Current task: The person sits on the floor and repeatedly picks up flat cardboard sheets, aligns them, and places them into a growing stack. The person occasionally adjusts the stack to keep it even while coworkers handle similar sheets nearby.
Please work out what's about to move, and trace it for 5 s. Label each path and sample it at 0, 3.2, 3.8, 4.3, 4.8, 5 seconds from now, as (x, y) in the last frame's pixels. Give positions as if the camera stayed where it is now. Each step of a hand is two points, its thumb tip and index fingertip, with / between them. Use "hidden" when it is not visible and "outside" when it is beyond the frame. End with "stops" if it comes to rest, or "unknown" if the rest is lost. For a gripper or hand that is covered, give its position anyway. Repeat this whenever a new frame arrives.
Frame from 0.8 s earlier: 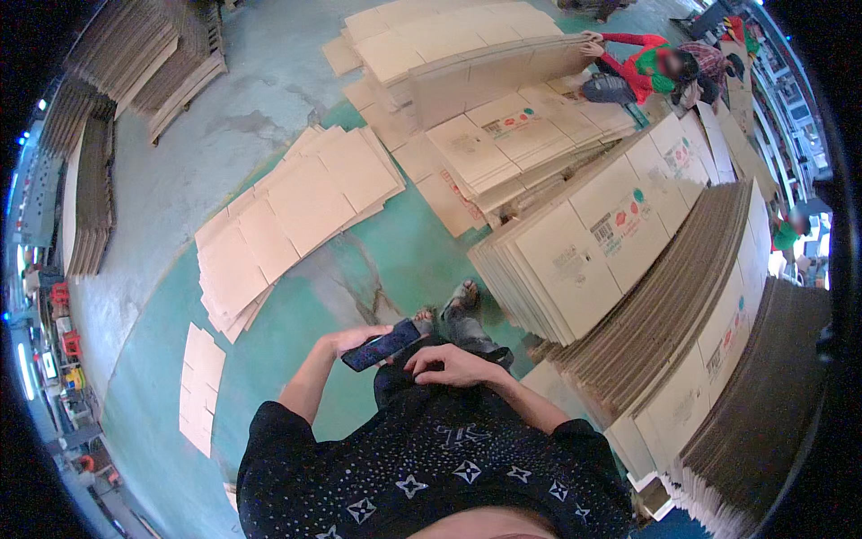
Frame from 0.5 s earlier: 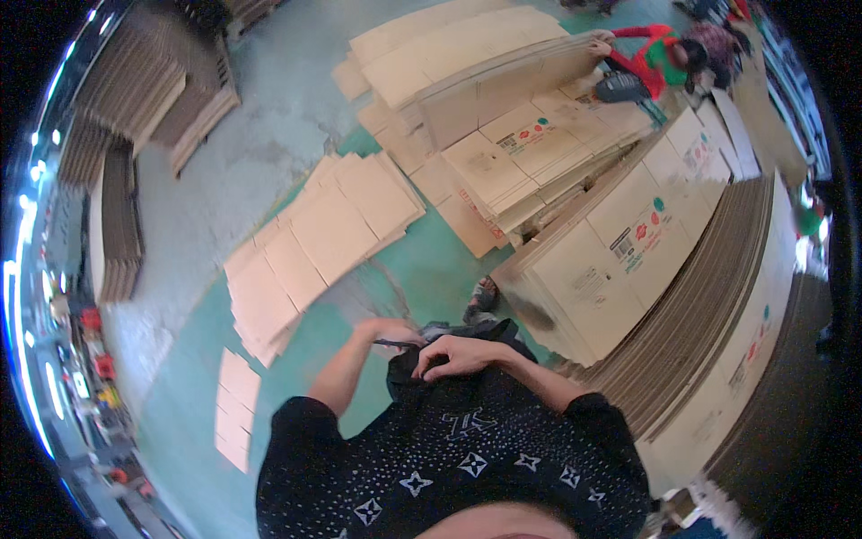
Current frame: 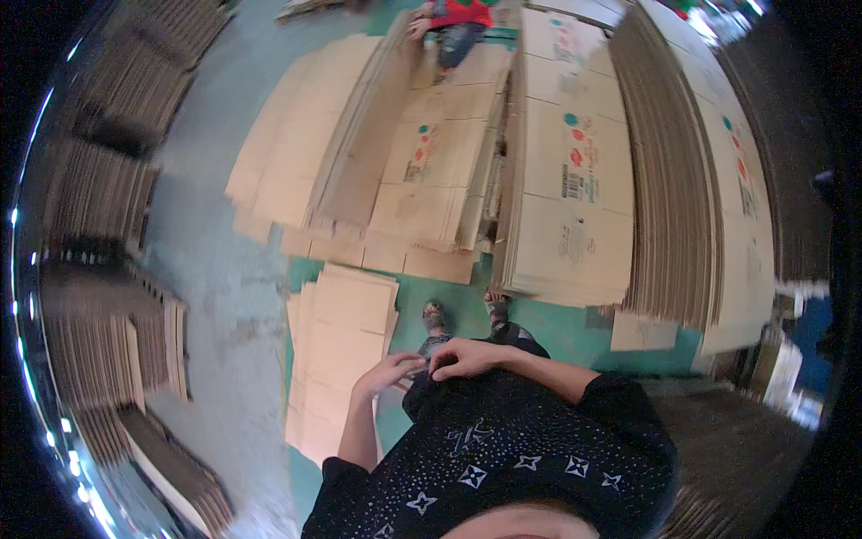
left hand: (420, 362)/(422, 364) (256, 284)/(241, 235) (399, 256)/(395, 235) (415, 249)/(409, 230) stops

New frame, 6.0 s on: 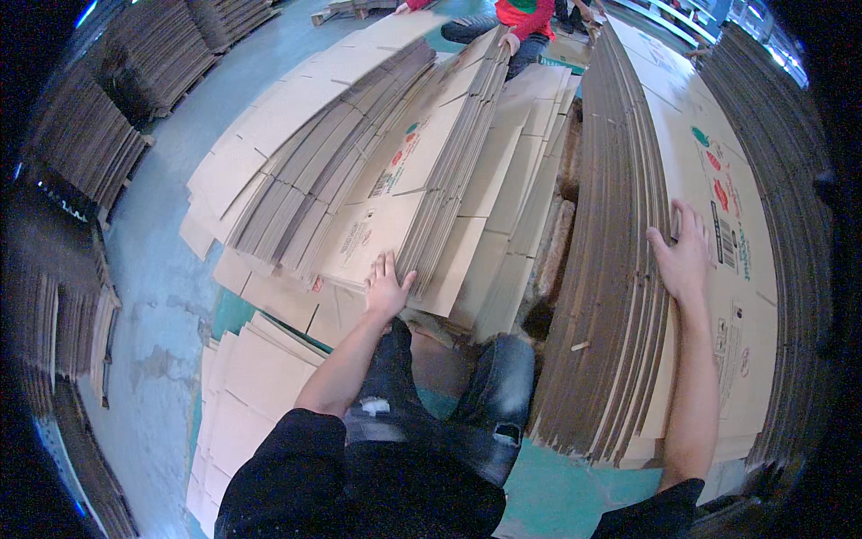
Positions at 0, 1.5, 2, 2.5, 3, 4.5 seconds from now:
bundle of flat cardboard sheets: (424, 164) (372, 159) (351, 176) (338, 150) (334, 156) (329, 156)
left hand: (412, 276)/(386, 253) (286, 218)/(282, 228) (274, 232)/(277, 230) (281, 202)/(260, 173) (271, 200)/(254, 172) (253, 190)/(241, 175)
right hand: (656, 233)/(680, 203) (673, 235)/(688, 198) (679, 236)/(692, 199) (691, 243)/(706, 220) (690, 249)/(705, 225) (687, 252)/(702, 227)

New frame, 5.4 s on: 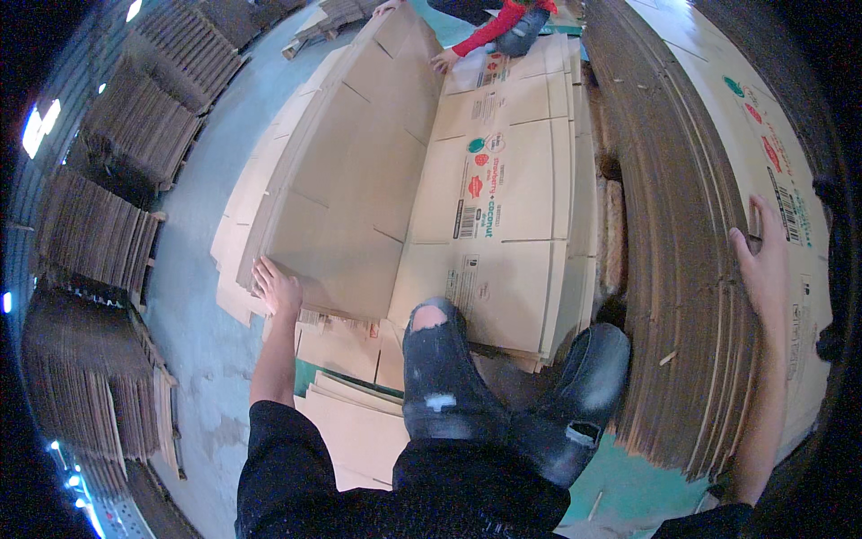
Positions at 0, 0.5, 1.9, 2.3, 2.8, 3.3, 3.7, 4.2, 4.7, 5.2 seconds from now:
bundle of flat cardboard sheets: (353, 168) (353, 173) (331, 209) (331, 209) (331, 209) (337, 194) (343, 187) (339, 182) (321, 215) (323, 217)
printed flat cardboard sheet: (478, 199) (478, 199) (434, 196) (419, 212) (413, 220) (443, 85) stops
left hand: (290, 278)/(261, 257) (287, 276)/(265, 259) (463, 295)/(431, 270) (442, 298)/(431, 278) (461, 309)/(454, 291) (298, 280)/(269, 250) (299, 283)/(268, 254) (302, 282)/(270, 256) (301, 282)/(274, 257) (291, 275)/(276, 259)

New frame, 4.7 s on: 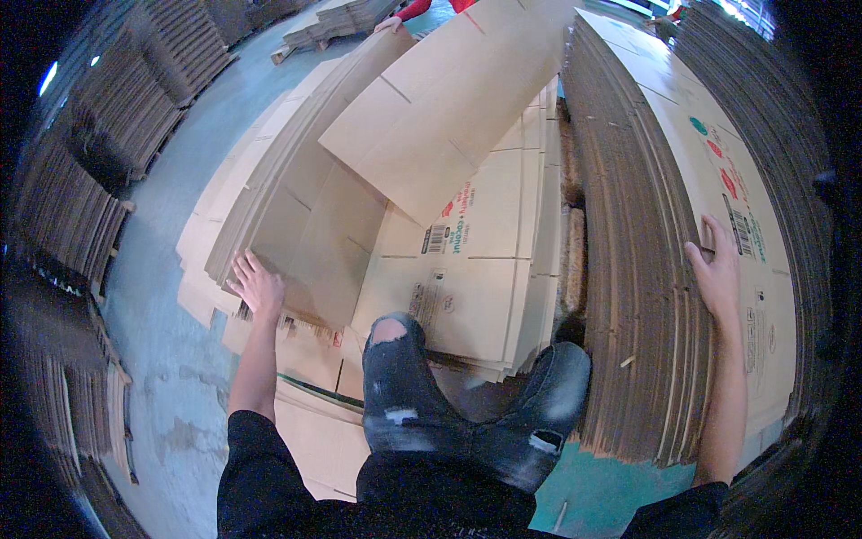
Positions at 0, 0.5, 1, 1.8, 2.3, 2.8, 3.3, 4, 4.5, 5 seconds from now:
bundle of flat cardboard sheets: (307, 209) (309, 211) (340, 176) (324, 188) (326, 186) (322, 179) (326, 177) (347, 169) (349, 164) (345, 160)
left hand: (270, 280)/(245, 252) (261, 272)/(247, 254) (258, 256)/(248, 248) (272, 254)/(269, 263) (262, 248)/(253, 258) (280, 276)/(270, 272) (271, 269)/(266, 264) (270, 269)/(270, 264) (273, 276)/(273, 271) (274, 279)/(272, 273)

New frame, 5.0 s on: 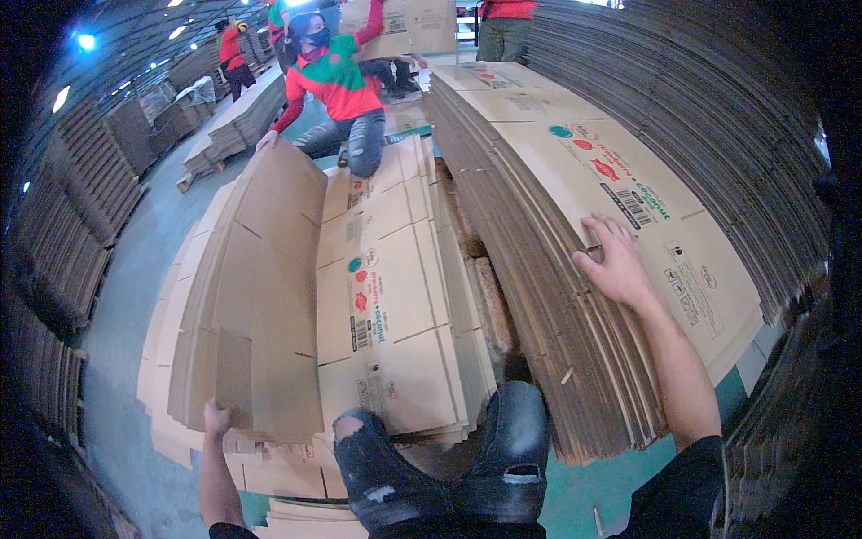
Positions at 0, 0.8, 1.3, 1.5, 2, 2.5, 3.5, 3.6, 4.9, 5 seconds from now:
left hand: (231, 410)/(228, 404) (235, 407)/(232, 399) (233, 408)/(230, 398) (233, 407)/(231, 398) (233, 406)/(230, 397) (233, 407)/(231, 398) (238, 411)/(234, 401) (238, 412)/(234, 402) (214, 421)/(183, 407) (213, 421)/(181, 406)

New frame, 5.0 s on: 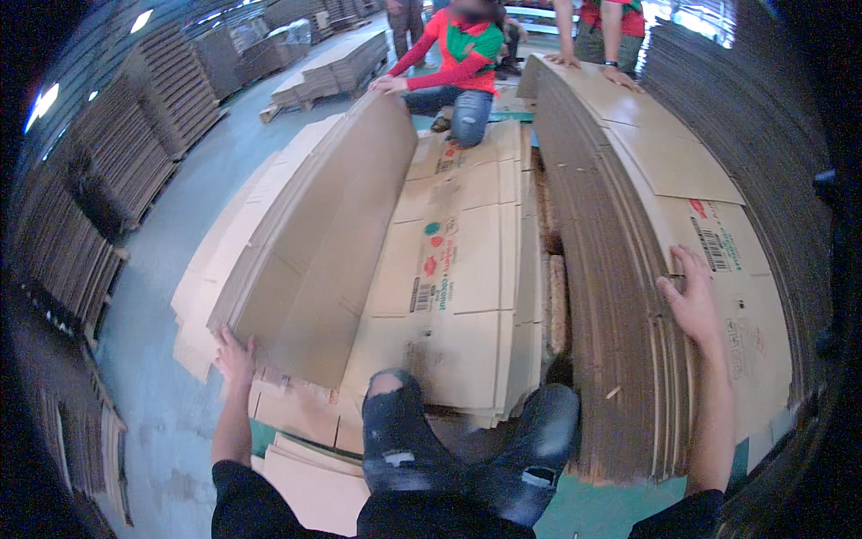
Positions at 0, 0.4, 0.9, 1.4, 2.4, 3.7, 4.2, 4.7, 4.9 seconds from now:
bundle of flat cardboard sheets: (321, 240) (324, 232) (337, 235) (331, 232) (316, 257) (311, 260) (300, 266) (309, 257) (308, 264)
printed flat cardboard sheet: hidden hidden hidden hidden (412, 272) (412, 272) (389, 265) hidden hidden
left hand: (248, 344)/(218, 323) (248, 335)/(210, 320) (290, 340)/(246, 352) (285, 337)/(239, 344) (252, 343)/(228, 319) (263, 329)/(244, 303) (367, 378)/(367, 355) (263, 351)/(237, 321) (268, 355)/(242, 324)

